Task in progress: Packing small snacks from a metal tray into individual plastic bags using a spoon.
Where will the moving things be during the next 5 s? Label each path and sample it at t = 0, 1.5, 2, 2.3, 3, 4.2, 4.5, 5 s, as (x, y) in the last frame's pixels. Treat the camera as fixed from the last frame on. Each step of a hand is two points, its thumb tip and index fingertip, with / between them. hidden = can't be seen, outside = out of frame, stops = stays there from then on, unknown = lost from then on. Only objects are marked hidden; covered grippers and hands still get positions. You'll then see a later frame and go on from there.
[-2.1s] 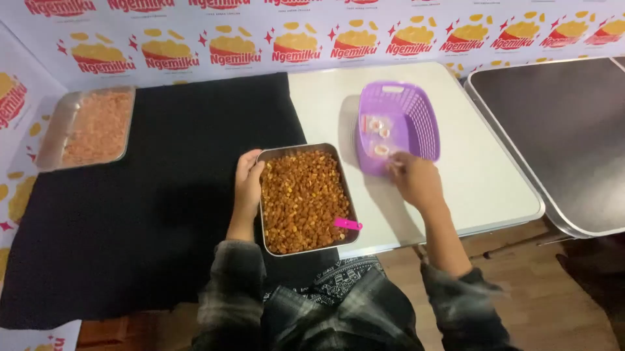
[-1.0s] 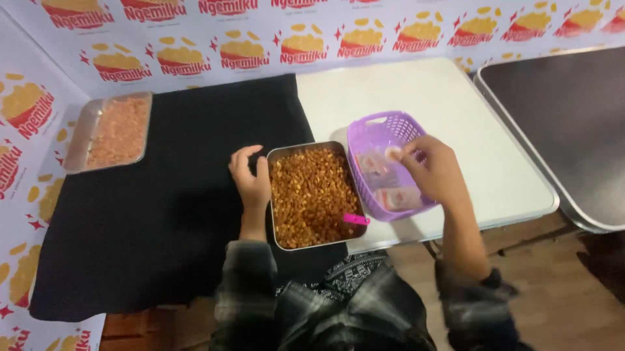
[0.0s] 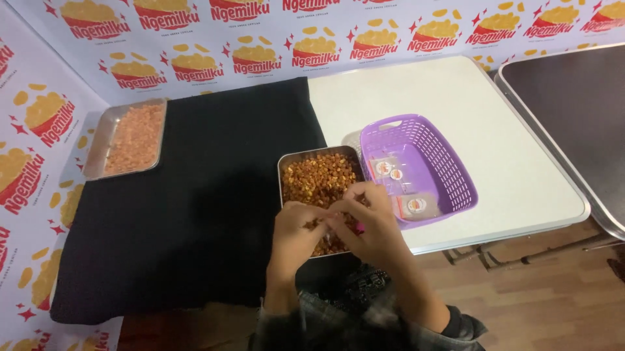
pink measuring spoon: (360, 227) (360, 227) (361, 226) (362, 226) (360, 214) (358, 208) (349, 204) (322, 205)
small plastic bag with round sticker: (328, 224) (319, 207) (308, 207) (302, 210) (305, 213) (314, 209) stops
left hand: (334, 212)/(328, 212) (337, 216)/(327, 200) (322, 208)/(306, 223) (318, 215)/(307, 194) (324, 220)/(314, 206) (328, 220)/(321, 197) (333, 223)/(323, 201) (328, 220)/(320, 195)
right hand: (329, 225)/(330, 220) (339, 225)/(318, 216) (346, 227)/(347, 204) (363, 234)/(359, 217) (359, 215)/(359, 210) (366, 206)/(366, 205) (358, 203)/(355, 200) (332, 215)/(330, 209)

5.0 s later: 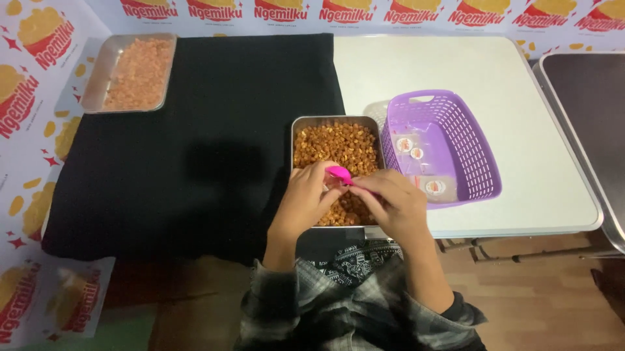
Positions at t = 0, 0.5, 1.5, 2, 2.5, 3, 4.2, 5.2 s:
pink measuring spoon: (345, 177) (374, 179) (365, 199) (361, 180) (381, 202) stops
small plastic bag with round sticker: (331, 183) (321, 179) (316, 177) (323, 158) outside (266, 10) hidden (350, 181)
left hand: (343, 194)/(339, 166) (329, 177)/(326, 158) (332, 178)/(321, 160) (343, 161)/(335, 145) outside (281, 1)/outside (391, 285)/(414, 298) (361, 189)/(358, 168)
right hand: (351, 190)/(350, 183) (387, 181)/(384, 178) (354, 196)/(358, 197) (352, 167)/(355, 166) (260, 134)/(261, 140) (271, 256)/(260, 250) outside (363, 182)/(352, 182)

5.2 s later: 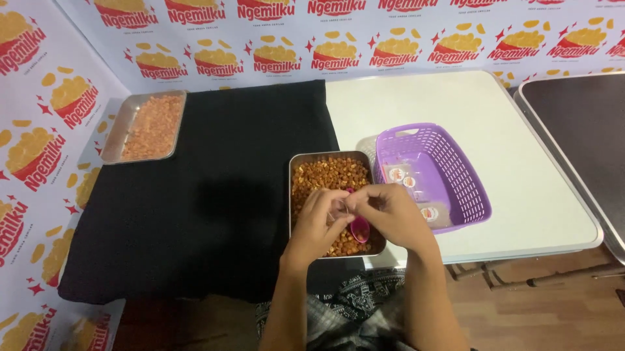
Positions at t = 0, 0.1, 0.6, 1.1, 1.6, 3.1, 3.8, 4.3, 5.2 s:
pink measuring spoon: (358, 224) (358, 224) (353, 215) (361, 209) (351, 215) (337, 205) (338, 203) (346, 215) (333, 205)
small plastic bag with round sticker: (341, 209) (340, 210) (317, 202) (317, 203) (318, 209) (326, 212) (318, 205) (316, 207) (321, 213)
left hand: (353, 216)/(349, 196) (352, 218)/(349, 196) (338, 208)/(316, 191) (337, 207)/(323, 194) (337, 211)/(325, 198) (349, 220)/(334, 202) (332, 209)/(325, 197) (326, 208)/(326, 198) (345, 222)/(329, 201)
right hand: (352, 209)/(342, 209) (346, 217)/(344, 209) (345, 206)/(357, 193) (365, 202)/(370, 202) (356, 208)/(361, 207) (353, 199)/(357, 191) (357, 199)/(358, 194) (351, 209)/(351, 212) (352, 198)/(349, 196)

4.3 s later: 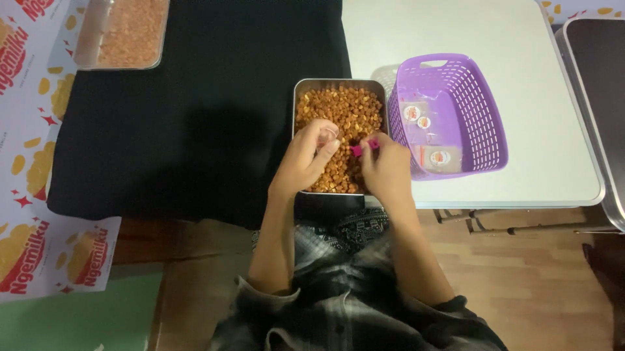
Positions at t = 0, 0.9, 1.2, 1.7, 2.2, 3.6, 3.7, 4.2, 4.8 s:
pink measuring spoon: (364, 148) (357, 136) (347, 136) (351, 127) (368, 129) (362, 132) (357, 132) (372, 127) (372, 144)
left hand: (337, 140)/(337, 129) (355, 158)/(338, 134) (347, 153)/(340, 128) (347, 143)/(336, 126) (337, 136)/(332, 114) (348, 149)/(337, 128) (345, 147)/(334, 128) (340, 139)/(335, 121) (355, 140)/(339, 124)
right hand: (361, 145)/(361, 147) (367, 131)/(364, 129) (354, 145)/(352, 141) (362, 139)/(359, 135) (381, 134)/(378, 131) (374, 135)/(366, 126) (367, 140)/(361, 129) (382, 132)/(379, 123) (366, 141)/(371, 132)

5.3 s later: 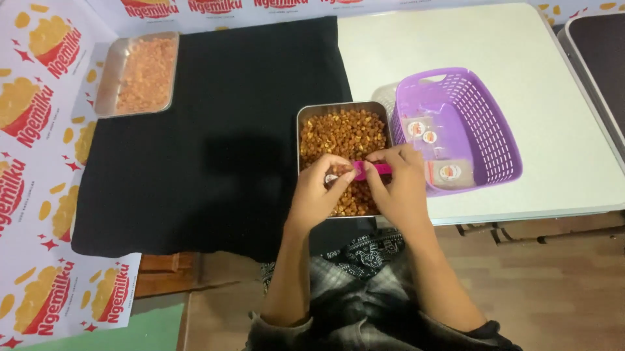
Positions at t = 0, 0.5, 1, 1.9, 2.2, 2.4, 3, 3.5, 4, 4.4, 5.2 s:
pink measuring spoon: (370, 170) (369, 169) (367, 166) (361, 173) (362, 173) (361, 172) (362, 171) (377, 170) (399, 168) (360, 167) (362, 167)
small plastic bag with round sticker: (334, 175) (324, 170) (328, 169) (324, 172) (323, 172) (325, 173) (329, 172) (344, 179) (342, 180) (354, 185) (348, 192)
left hand: (353, 176)/(349, 166) (335, 170)/(337, 161) (338, 170)/(333, 170) (339, 176)/(327, 165) (336, 172)/(323, 158) (333, 176)/(321, 153) (341, 172)/(328, 151) (346, 173)/(344, 169) (341, 165)/(346, 162) (352, 174)/(351, 166) (347, 176)/(344, 182)
right hand: (367, 166)/(369, 160) (372, 166)/(374, 159) (371, 168)/(375, 156) (354, 176)/(360, 169) (355, 173)/(359, 165) (350, 178)/(356, 162) (361, 171)/(358, 160) (357, 173)/(357, 170) (353, 176)/(355, 173) (359, 169)/(356, 172) (352, 181)/(355, 182)

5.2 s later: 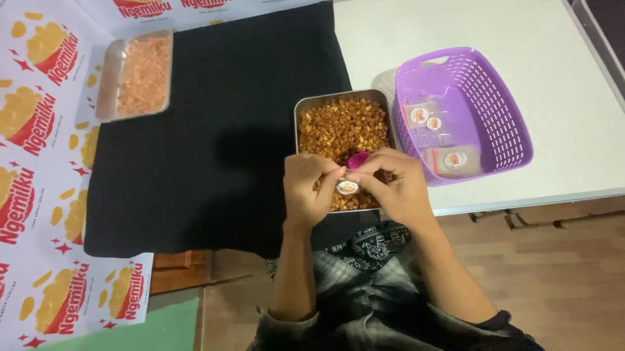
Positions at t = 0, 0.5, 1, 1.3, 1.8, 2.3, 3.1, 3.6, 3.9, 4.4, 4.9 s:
pink measuring spoon: (362, 160) (391, 161) (375, 158) (371, 162) (370, 159) (340, 159) (333, 164) (344, 163) (353, 162) stops
small plastic bag with round sticker: (347, 186) (343, 168) (255, 182) (267, 177) (266, 175) stops
small plastic bag with round sticker: hidden hidden hidden hidden hidden hidden (456, 150) (329, 174) (304, 167) (435, 145) (548, 143)
small plastic bag with round sticker: hidden hidden hidden hidden hidden hidden hidden hidden hidden (356, 153) (475, 152)
left hand: (345, 170)/(341, 176) (323, 156)/(325, 166) (237, 166)/(240, 174) (254, 162)/(255, 167) (253, 158)/(257, 154) (344, 170)/(349, 176) (315, 158)/(317, 155) (320, 163)/(341, 147) (303, 158)/(309, 155) (349, 141)/(368, 148) (488, 135)/(470, 123)
right hand: (349, 175)/(352, 177) (332, 182)/(341, 160) (457, 138)/(463, 120) (385, 160)/(383, 146) (379, 172)/(378, 154) (340, 190)/(345, 166) (472, 135)/(475, 137) (334, 165)/(339, 160) (320, 164)/(316, 158) (460, 134)/(445, 147) (582, 134)/(582, 150)

